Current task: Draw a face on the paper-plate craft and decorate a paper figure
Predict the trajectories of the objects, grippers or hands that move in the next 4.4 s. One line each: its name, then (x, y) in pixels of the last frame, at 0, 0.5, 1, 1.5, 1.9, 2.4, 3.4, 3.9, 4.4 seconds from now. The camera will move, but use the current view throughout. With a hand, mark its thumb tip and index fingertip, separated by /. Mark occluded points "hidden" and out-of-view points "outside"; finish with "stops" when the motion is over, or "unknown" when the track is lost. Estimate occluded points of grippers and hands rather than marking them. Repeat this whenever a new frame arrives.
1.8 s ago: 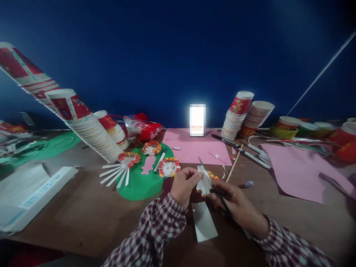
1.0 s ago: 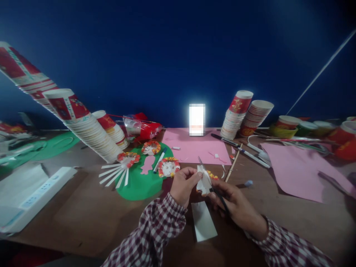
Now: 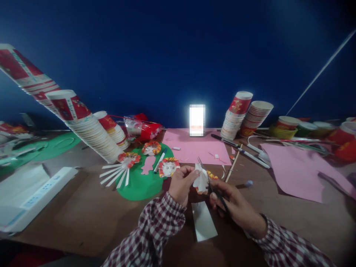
black-handled scissors: (212, 187) (212, 188) (211, 189) (218, 180) (222, 177) (225, 176) (211, 190) stops
small fringed white paper piece: (201, 178) (201, 179) (202, 179) (199, 172) (206, 180) (208, 176) (187, 163) (189, 164) (190, 164)
left hand: (203, 170)/(197, 174) (203, 170)/(197, 175) (203, 170)/(197, 174) (204, 172)/(200, 168) (208, 177)/(201, 174) (216, 181)/(212, 176) (195, 165)/(190, 166) (197, 168)/(192, 170) (197, 168)/(193, 171)
right hand: (210, 195)/(205, 189) (209, 197)/(205, 192) (207, 196)/(205, 194) (214, 186)/(211, 178) (215, 184)/(214, 174) (215, 186)/(216, 172) (208, 200)/(205, 192) (207, 200)/(202, 191) (207, 200)/(202, 190)

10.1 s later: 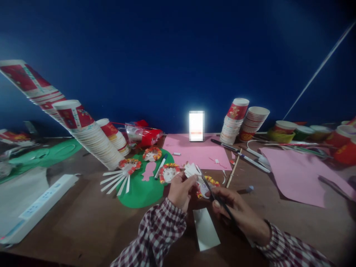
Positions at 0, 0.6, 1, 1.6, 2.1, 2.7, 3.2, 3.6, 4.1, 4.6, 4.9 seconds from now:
left hand: (201, 174)/(194, 177) (202, 176)/(195, 178) (202, 175)/(194, 178) (202, 175)/(194, 179) (204, 177)/(198, 180) (205, 179)/(199, 181) (205, 178)/(199, 181) (206, 178)/(201, 182) stops

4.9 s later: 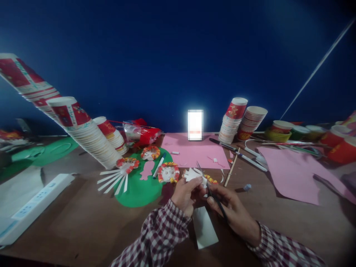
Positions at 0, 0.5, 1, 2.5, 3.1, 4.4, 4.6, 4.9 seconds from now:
black-handled scissors: (209, 191) (209, 191) (209, 191) (221, 178) (227, 178) (214, 189) stops
small fringed white paper piece: (194, 176) (194, 176) (196, 175) (201, 181) (209, 183) (194, 171) stops
left hand: (204, 178)/(200, 182) (203, 177)/(200, 183) (203, 177)/(200, 181) (215, 185)/(206, 182) (216, 186)/(209, 183) (199, 173)/(193, 172) stops
right hand: (207, 199)/(201, 194) (207, 200)/(201, 195) (207, 201)/(203, 196) (214, 187)/(215, 173) (219, 184)/(221, 174) (210, 195)/(205, 185) stops

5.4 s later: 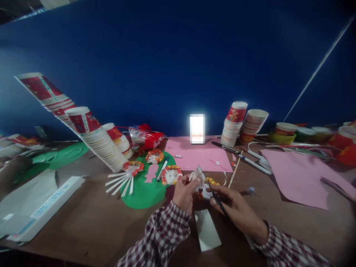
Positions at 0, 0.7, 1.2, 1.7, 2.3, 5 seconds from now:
black-handled scissors: (213, 193) (213, 193) (213, 194) (213, 194) (214, 194) (271, 206)
left hand: (202, 177)/(197, 177) (203, 177)/(198, 177) (203, 178)/(198, 176) (203, 178)/(199, 177) (202, 178)/(196, 178) (214, 251)/(217, 239)
right hand: (210, 201)/(204, 190) (210, 200)/(204, 189) (210, 201)/(203, 189) (210, 200)/(203, 189) (210, 200)/(204, 193) (273, 216)/(271, 208)

